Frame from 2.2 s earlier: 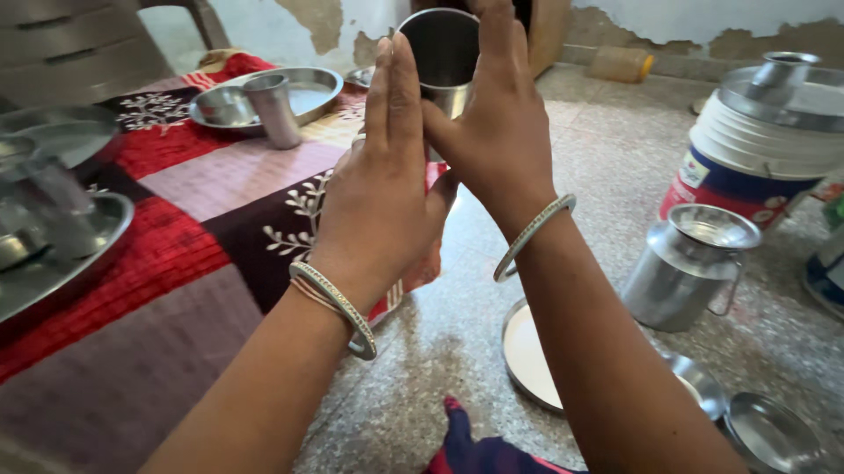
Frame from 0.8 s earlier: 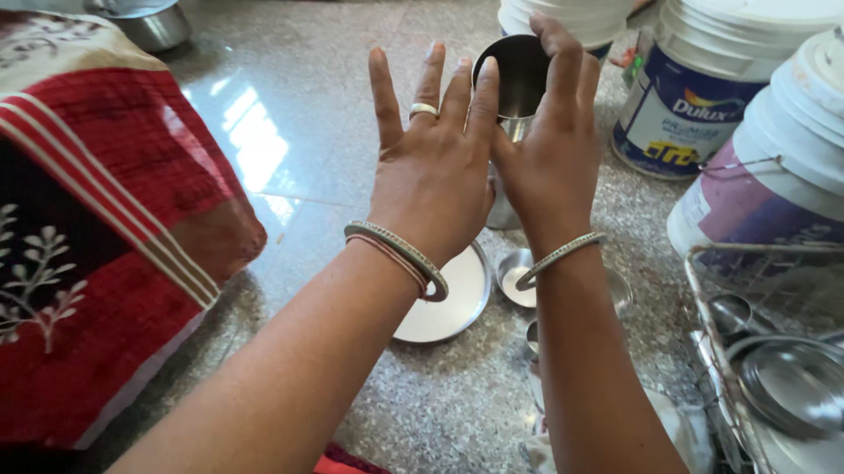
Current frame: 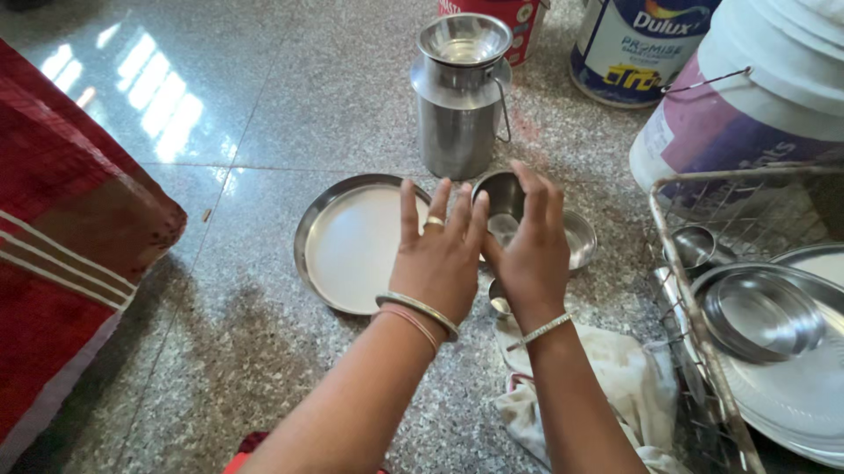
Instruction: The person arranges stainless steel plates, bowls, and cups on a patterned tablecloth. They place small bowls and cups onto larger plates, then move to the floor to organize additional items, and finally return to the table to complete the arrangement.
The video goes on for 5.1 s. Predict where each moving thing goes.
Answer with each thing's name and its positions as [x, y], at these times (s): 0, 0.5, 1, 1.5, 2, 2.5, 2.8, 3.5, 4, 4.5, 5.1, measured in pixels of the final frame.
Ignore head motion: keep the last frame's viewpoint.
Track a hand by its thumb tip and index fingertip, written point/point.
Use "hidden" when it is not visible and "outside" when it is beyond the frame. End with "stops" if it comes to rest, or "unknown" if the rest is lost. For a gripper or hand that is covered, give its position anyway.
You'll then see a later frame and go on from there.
steel tumbler: [501, 207] [527, 273] [517, 299] [512, 306] stops
left hand: [468, 244]/[479, 192] [498, 305]/[509, 263] [484, 340]/[503, 302] [486, 349]/[502, 314] [484, 348]/[500, 312] [456, 314]/[471, 275] [394, 277]/[405, 232] outside unknown
right hand: [475, 217]/[519, 164] [504, 281]/[551, 236] [501, 308]/[537, 267] [501, 317]/[530, 276] [495, 321]/[523, 286] [466, 284]/[462, 260] [388, 262]/[390, 220] outside unknown

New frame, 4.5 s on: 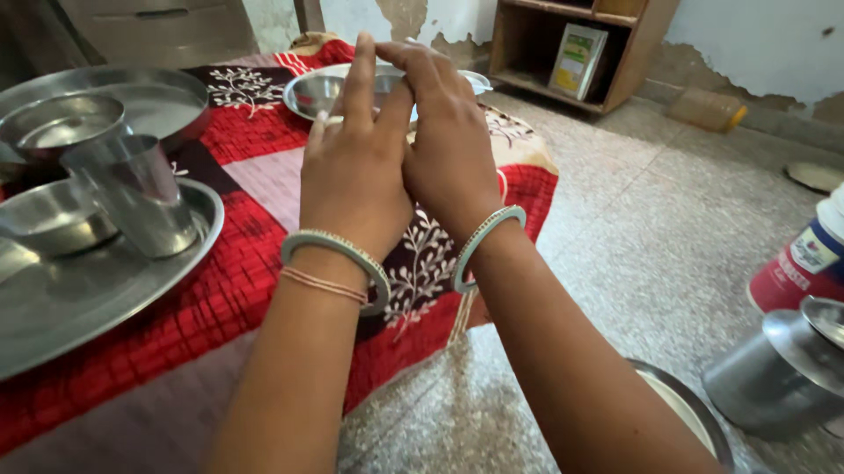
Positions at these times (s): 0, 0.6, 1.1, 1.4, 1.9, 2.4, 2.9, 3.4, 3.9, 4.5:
steel tumbler: [375, 100] [375, 100] [375, 100] [375, 100] [381, 94] [424, 106] [531, 178] [594, 275] [594, 347] [562, 380]
left hand: [392, 157]/[404, 77] [417, 148]/[388, 71] [413, 159]/[405, 92] [411, 162]/[397, 95] [405, 161]/[403, 98] [433, 162]/[418, 85] [544, 219]/[527, 139] [610, 318]/[598, 230] [591, 377]/[596, 313] [553, 391]/[562, 355]
right hand: [383, 114]/[384, 44] [368, 67]/outside [374, 107]/[384, 62] [364, 93]/[389, 27] [376, 116]/[390, 107] [413, 114]/[444, 70] [511, 201]/[547, 145] [618, 275]/[641, 230] [607, 348]/[613, 321] [559, 390]/[568, 364]

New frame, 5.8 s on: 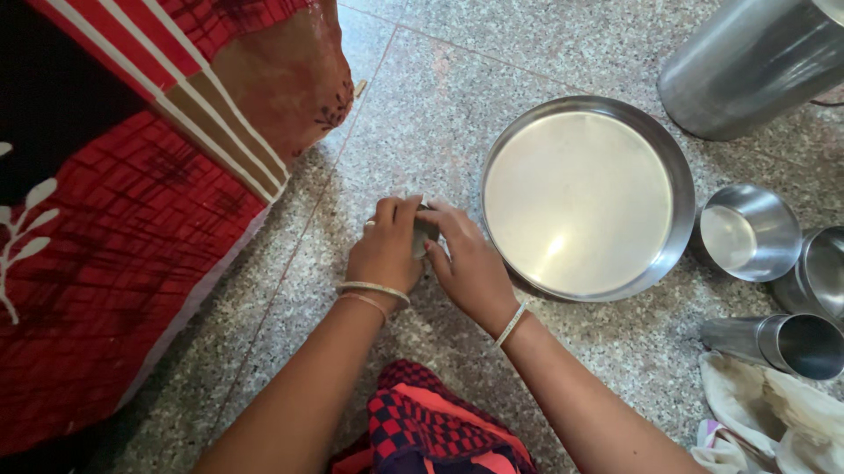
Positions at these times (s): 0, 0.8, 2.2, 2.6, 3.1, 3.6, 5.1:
small flared steel bowl: [748, 233] [748, 233] [697, 221] [600, 259] stops
straight-sided steel bowl: [818, 273] [818, 273] [818, 273] [818, 273] [780, 261] [700, 135] [596, 164]
left hand: [421, 254]/[417, 199] [578, 222]/[596, 178] [678, 326]/[707, 288] [692, 315]/[720, 284] [690, 321]/[720, 293] [671, 306]/[709, 267] [681, 317]/[740, 274]
right hand: [428, 245]/[423, 213] [579, 214]/[605, 183] [636, 281]/[641, 262] [659, 256]/[701, 233] [726, 264]/[747, 248] [661, 189]/[658, 174] [716, 278]/[745, 255]

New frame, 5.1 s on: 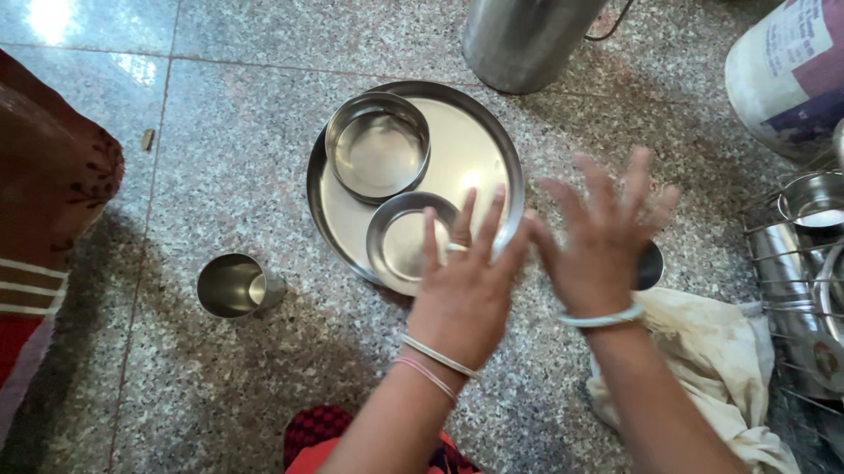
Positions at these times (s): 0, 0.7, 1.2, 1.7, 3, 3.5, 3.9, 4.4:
steel tumbler: [648, 265] [554, 204] [478, 203] [471, 195] [646, 160] [625, 142] stops
steel tumbler: [239, 286] [239, 286] [239, 286] [239, 286] [239, 286] [239, 286] [239, 286] [235, 247]
large round steel plate: [415, 186] [415, 186] [415, 186] [415, 186] [596, 143] [535, 141] stops
small flared steel bowl: [414, 242] [414, 242] [414, 242] [414, 242] [603, 190] [571, 183] stops
straight-sided steel bowl: [378, 146] [378, 146] [378, 146] [378, 146] [572, 103] [564, 102] stops
left hand: [498, 274]/[526, 215] [513, 296]/[532, 230] [460, 288]/[462, 224] [457, 272]/[430, 212] [457, 222]/[423, 179] [418, 215]/[409, 147] [297, 223]/[254, 164] [247, 248]/[209, 236]
right hand: [526, 219]/[541, 189] [534, 232]/[570, 169] [470, 239]/[482, 216] [458, 247]/[459, 212] [517, 185]/[515, 179] [427, 151]/[419, 125] [307, 238]/[285, 182] [231, 279]/[204, 231]

